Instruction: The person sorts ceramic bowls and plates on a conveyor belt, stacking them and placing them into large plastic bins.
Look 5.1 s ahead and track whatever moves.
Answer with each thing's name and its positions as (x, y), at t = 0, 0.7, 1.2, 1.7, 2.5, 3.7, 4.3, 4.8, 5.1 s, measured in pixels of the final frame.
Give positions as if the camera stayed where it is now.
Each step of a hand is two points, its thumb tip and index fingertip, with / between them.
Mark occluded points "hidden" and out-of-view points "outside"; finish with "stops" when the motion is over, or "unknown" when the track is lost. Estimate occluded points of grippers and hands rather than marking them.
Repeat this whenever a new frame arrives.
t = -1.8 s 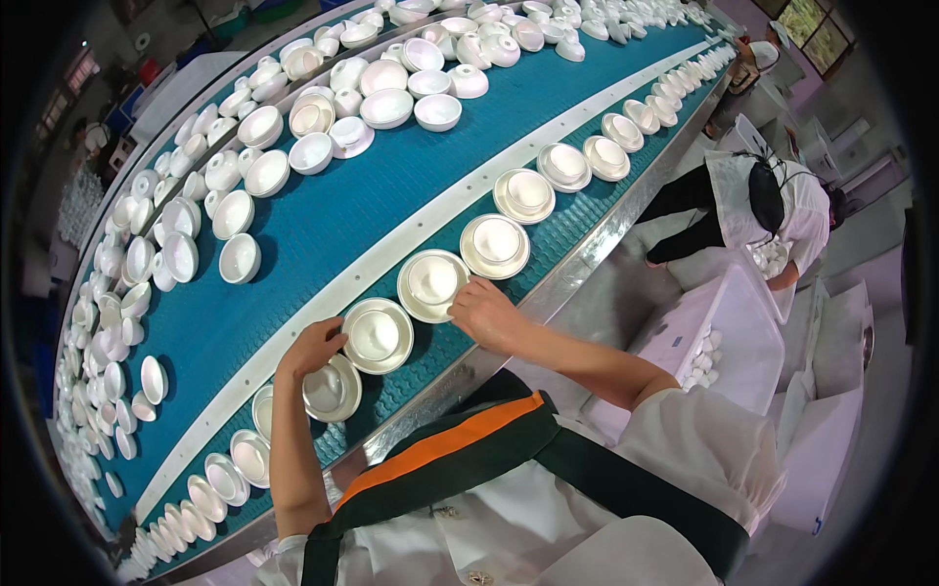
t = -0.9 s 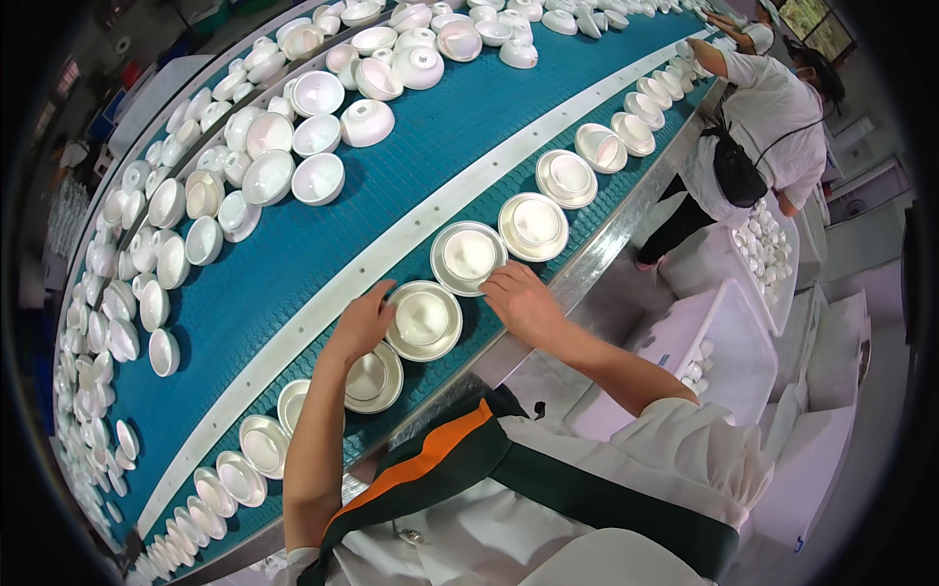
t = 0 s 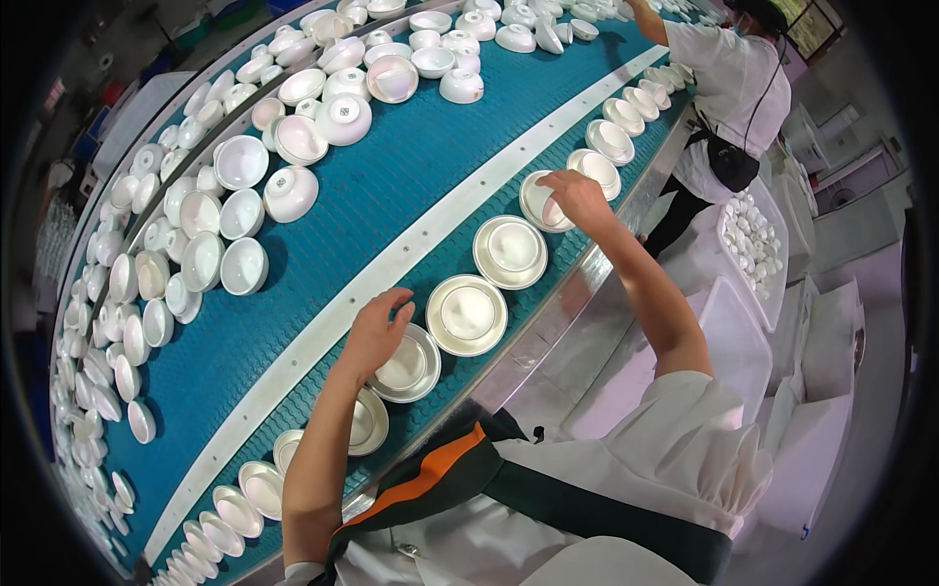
white ceramic bowl: (343, 119) (343, 119) (368, 109) (348, 179) (474, 199) (537, 136) (574, 114) hidden hidden
white ceramic bowl: (291, 192) (291, 192) (291, 192) (303, 198) (480, 181) (550, 116) (587, 92) hidden hidden
white ceramic bowl: hidden hidden hidden hidden (547, 38) (547, 38) (565, 80) (594, 87) (601, 76)
white ceramic bowl: hidden hidden hidden (515, 40) (515, 40) (515, 40) (515, 40) (506, 49) (579, 34)
left hand: (411, 309)/(410, 298) (232, 286)/(208, 294) (282, 234)/(265, 226) (328, 203)/(286, 189) (453, 182)/(440, 184) (538, 114)/(521, 113) (557, 77)/(539, 82) (576, 75)/(564, 80) (584, 63)/(571, 68)
right hand: (555, 190)/(542, 180) (374, 157)/(355, 112) (373, 120)/(362, 83) (360, 150)/(358, 129) (417, 91)/(405, 70) (542, 69)/(525, 61) (571, 63)/(565, 65) (508, 66)/(492, 40) (586, 18)/(566, 25)

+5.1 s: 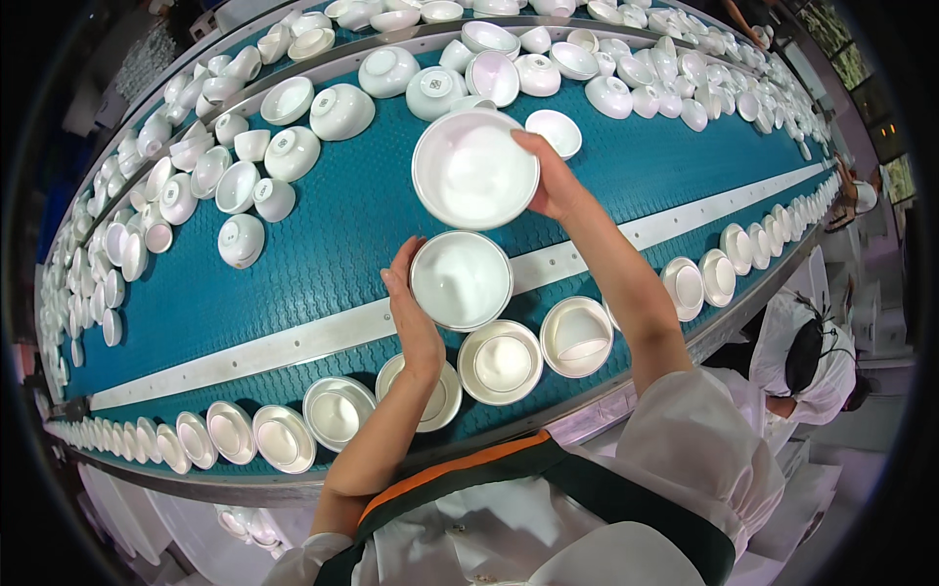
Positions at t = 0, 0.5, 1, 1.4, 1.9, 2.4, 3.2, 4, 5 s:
white ceramic bowl: hidden hidden hidden hidden hidden (677, 220) (691, 218) (716, 212) hidden
white ceramic bowl: hidden hidden hidden hidden hidden (685, 214) (699, 209) (724, 206) hidden
white ceramic bowl: (461, 280) hidden hidden hidden hidden (683, 209) (696, 201) (720, 197) hidden
white ceramic bowl: (474, 168) (531, 254) (583, 249) (622, 233) (661, 217) (692, 203) (707, 193) (729, 190) hidden
white ceramic bowl: (493, 78) (485, 89) (573, 199) (609, 227) (651, 205) (693, 198) (708, 185) (730, 183) hidden
white ceramic bowl: (609, 97) (609, 97) (609, 97) (599, 99) (680, 139) (703, 188) (721, 175) (743, 176) (769, 183)
left hand: (383, 269)/(414, 242) (481, 265)/(467, 233) (595, 293)/(514, 212) (630, 280)/(565, 205) (668, 256)/(620, 182) (703, 240)/(668, 177) (687, 236)/(656, 192) (569, 332)/(553, 318) (770, 216)/(751, 164)
right hand: (510, 130)/(474, 136) (476, 73)/(465, 66) (594, 166)/(586, 156) (587, 114)/(602, 76) (708, 125)/(676, 119) (574, 65)/(569, 77) (717, 161)/(697, 154) (739, 160)/(725, 157) (702, 108)/(693, 106)

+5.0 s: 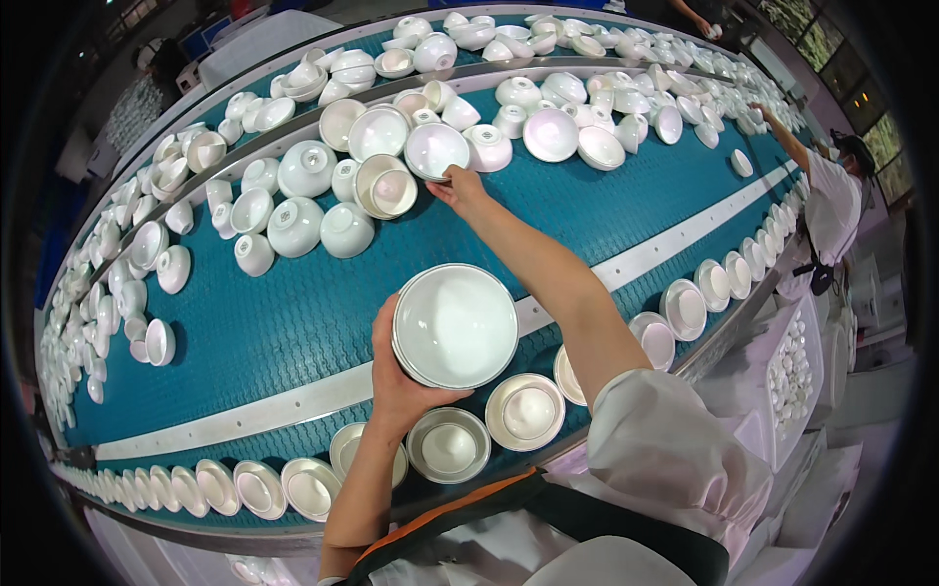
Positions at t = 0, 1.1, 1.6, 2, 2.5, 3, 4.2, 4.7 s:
white ceramic bowl: hidden (546, 295) (552, 382) outside hidden hidden hidden hidden
white ceramic bowl: hidden (556, 286) (568, 373) outside hidden hidden hidden hidden
white ceramic bowl: hidden (569, 276) (589, 362) outside hidden hidden hidden hidden
white ceramic bowl: hidden (587, 262) (612, 347) outside hidden hidden hidden hidden
white ceramic bowl: hidden (605, 252) (644, 328) (409, 577) hidden hidden hidden hidden
white ceramic bowl: (455, 325) (633, 242) (693, 345) outside hidden hidden hidden hidden
white ceramic bowl: (436, 151) (651, 244) (727, 302) (448, 570) outside hidden hidden hidden
white ceramic bowl: hidden hidden hidden hidden hidden hidden (561, 277) (712, 233)
white ceramic bowl: hidden hidden hidden hidden hidden hidden (486, 156) (675, 251)
white ceramic bowl: hidden hidden hidden hidden hidden hidden (668, 134) (632, 140)
left hand: (474, 391)/(395, 300) (527, 253)/(535, 265) (538, 410)/(517, 376) outside outside outside (488, 175)/(491, 178) (657, 238)/(650, 225)
right hand: (442, 169)/(440, 167) (638, 242)/(609, 229) (606, 285)/(572, 279) (400, 568)/(384, 557) outside/(400, 583) (433, 581)/(422, 566) (638, 241)/(621, 235) (652, 142)/(653, 137)

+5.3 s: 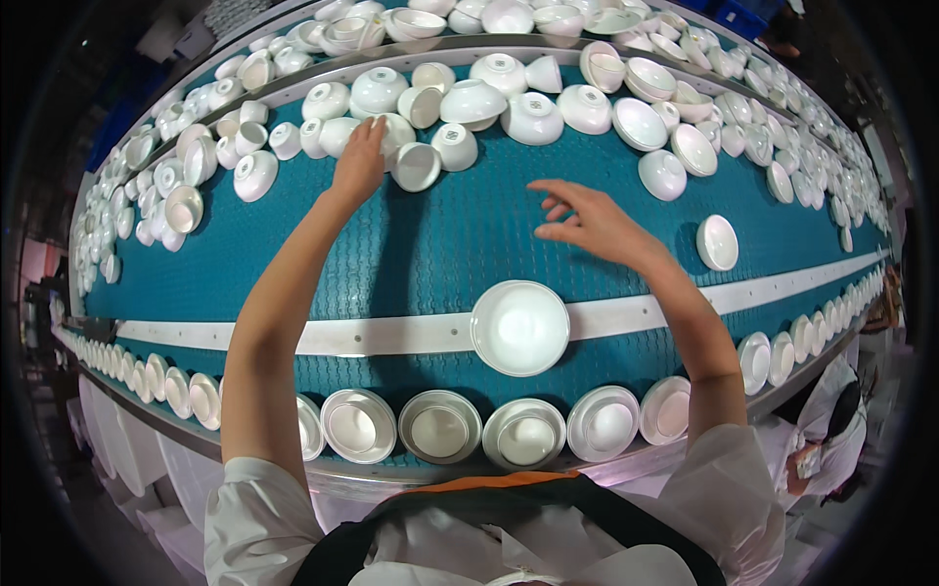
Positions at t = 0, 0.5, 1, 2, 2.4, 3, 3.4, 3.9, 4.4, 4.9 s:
white ceramic bowl: (664, 303) (664, 303) (664, 303) (664, 303) (664, 303) (664, 303) (664, 303) (664, 303) (664, 303) (750, 274)
white ceramic bowl: (519, 327) (519, 327) (519, 327) hidden hidden hidden hidden hidden hidden (809, 286)
white ceramic bowl: (389, 139) (397, 177) (327, 221) (698, 282) hidden hidden hidden hidden hidden (792, 275)
white ceramic bowl: (531, 117) (552, 186) (718, 233) hidden hidden hidden hidden hidden hidden (828, 290)
white ceramic bowl: (640, 125) (640, 125) (640, 125) (705, 184) (710, 309) (749, 315) (749, 315) (749, 315) (749, 315) (806, 277)
white ceramic bowl: hidden hidden (649, 136) (649, 136) (649, 136) (719, 138) (788, 290) (788, 290) (845, 271) (766, 300)
white ceramic bowl: hidden hidden hidden hidden (808, 198) (776, 190) (829, 255) (835, 286) (843, 288) (825, 277)
left hand: (379, 156)/(382, 119) (430, 184)/(397, 151) (343, 206)/(329, 213) (702, 270)/(695, 255) (589, 159)/(575, 174) (708, 155)/(700, 148) (781, 264)/(769, 248) (803, 270)/(786, 254) (827, 258)/(829, 248) (731, 292)/(727, 283)
right hand: (543, 233)/(537, 191) (557, 204)/(558, 147) (737, 212)/(712, 204) (735, 195)/(721, 182) (744, 279)/(736, 256) (776, 201)/(771, 203) (825, 240)/(812, 228) (823, 266)/(818, 250) (846, 269)/(838, 263) (821, 266)/(807, 258)

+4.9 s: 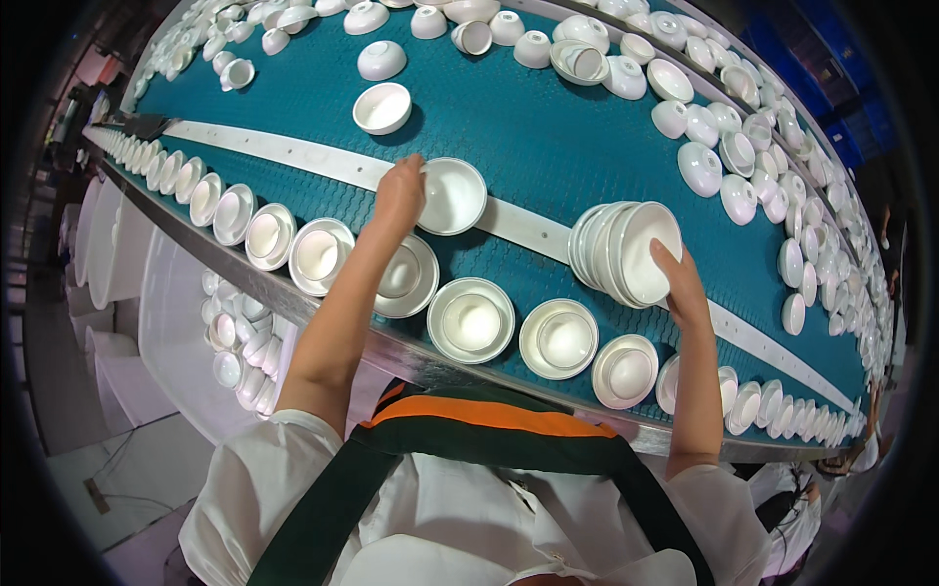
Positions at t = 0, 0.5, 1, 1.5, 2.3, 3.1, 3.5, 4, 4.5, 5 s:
white ceramic bowl: (587, 246) (648, 269) (398, 257) hidden hidden hidden hidden hidden hidden hidden
white ceramic bowl: (597, 249) (657, 281) (295, 373) hidden hidden hidden hidden hidden hidden hidden
white ceramic bowl: (606, 251) (665, 282) (341, 355) hidden hidden hidden hidden hidden hidden hidden
white ceramic bowl: (624, 253) (678, 284) (333, 415) hidden hidden hidden hidden hidden hidden hidden
white ceramic bowl: (615, 252) (672, 282) (320, 400) hidden hidden hidden hidden hidden hidden hidden
white ceramic bowl: (632, 255) (686, 286) (433, 375) hidden hidden hidden hidden hidden hidden hidden
white ceramic bowl: (448, 195) (497, 265) (497, 265) (497, 265) (646, 240) (525, 537) hidden hidden hidden hidden
white ceramic bowl: (648, 253) (699, 293) (323, 512) (320, 344) hidden hidden hidden hidden hidden hidden
white ceramic bowl: hidden hidden hidden hidden hidden hidden hidden (832, 427) (748, 225) (782, 268)
left hand: (423, 177)/(419, 164) (659, 234)/(646, 234) (279, 408)/(278, 351) (344, 353)/(367, 351) (429, 426)/(439, 424) unknown
right hand: (657, 241)/(650, 233) (693, 279)/(689, 263) (360, 423)/(339, 347) (343, 333)/(348, 318) (663, 277)/(662, 264) (512, 533)/(510, 530) (482, 570)/(477, 564) (709, 533)/(715, 523) (812, 408)/(824, 393) (836, 299)/(837, 293)

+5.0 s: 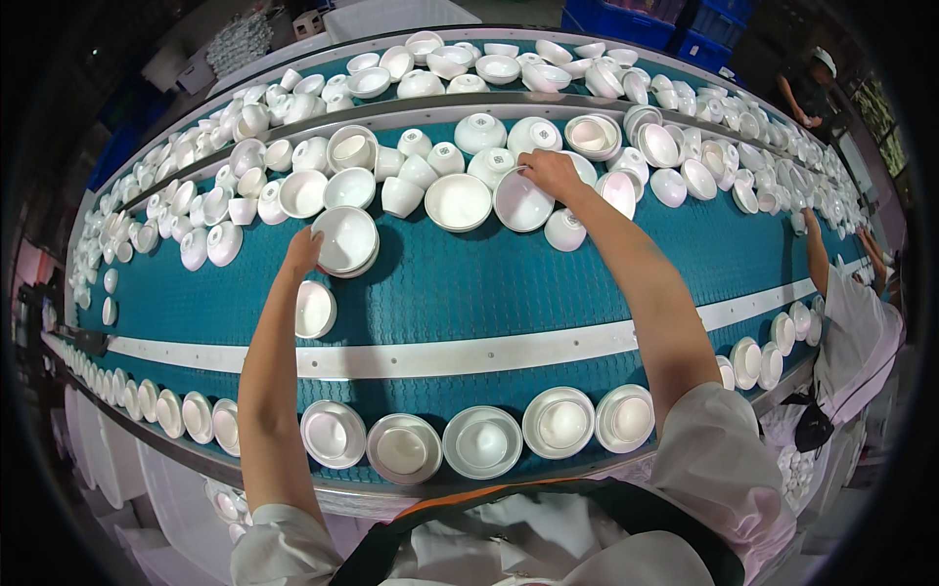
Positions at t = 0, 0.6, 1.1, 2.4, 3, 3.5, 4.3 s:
white ceramic bowl: (343, 237) (556, 328) hidden hidden hidden hidden hidden
white ceramic bowl: (349, 255) (547, 333) (617, 317) hidden hidden (750, 286) (750, 286)
white ceramic bowl: (524, 199) (488, 212) (625, 329) hidden hidden hidden hidden
white ceramic bowl: (458, 202) (474, 235) (613, 324) hidden hidden hidden hidden
white ceramic bowl: (616, 195) (616, 195) (612, 205) (702, 300) (726, 287) (755, 290) (755, 290)
left hand: (318, 228)/(318, 224) (510, 319)/(504, 316) (591, 322)/(576, 300) (699, 295)/(677, 278) (732, 279)/(715, 267) (753, 343)/(753, 331) (745, 328)/(743, 323)
right hand: (522, 173)/(522, 166) (506, 217)/(498, 220) (601, 192)/(594, 173) (756, 283)/(754, 256) (802, 317)/(803, 312) (781, 341)/(770, 335) (796, 342)/(795, 335)

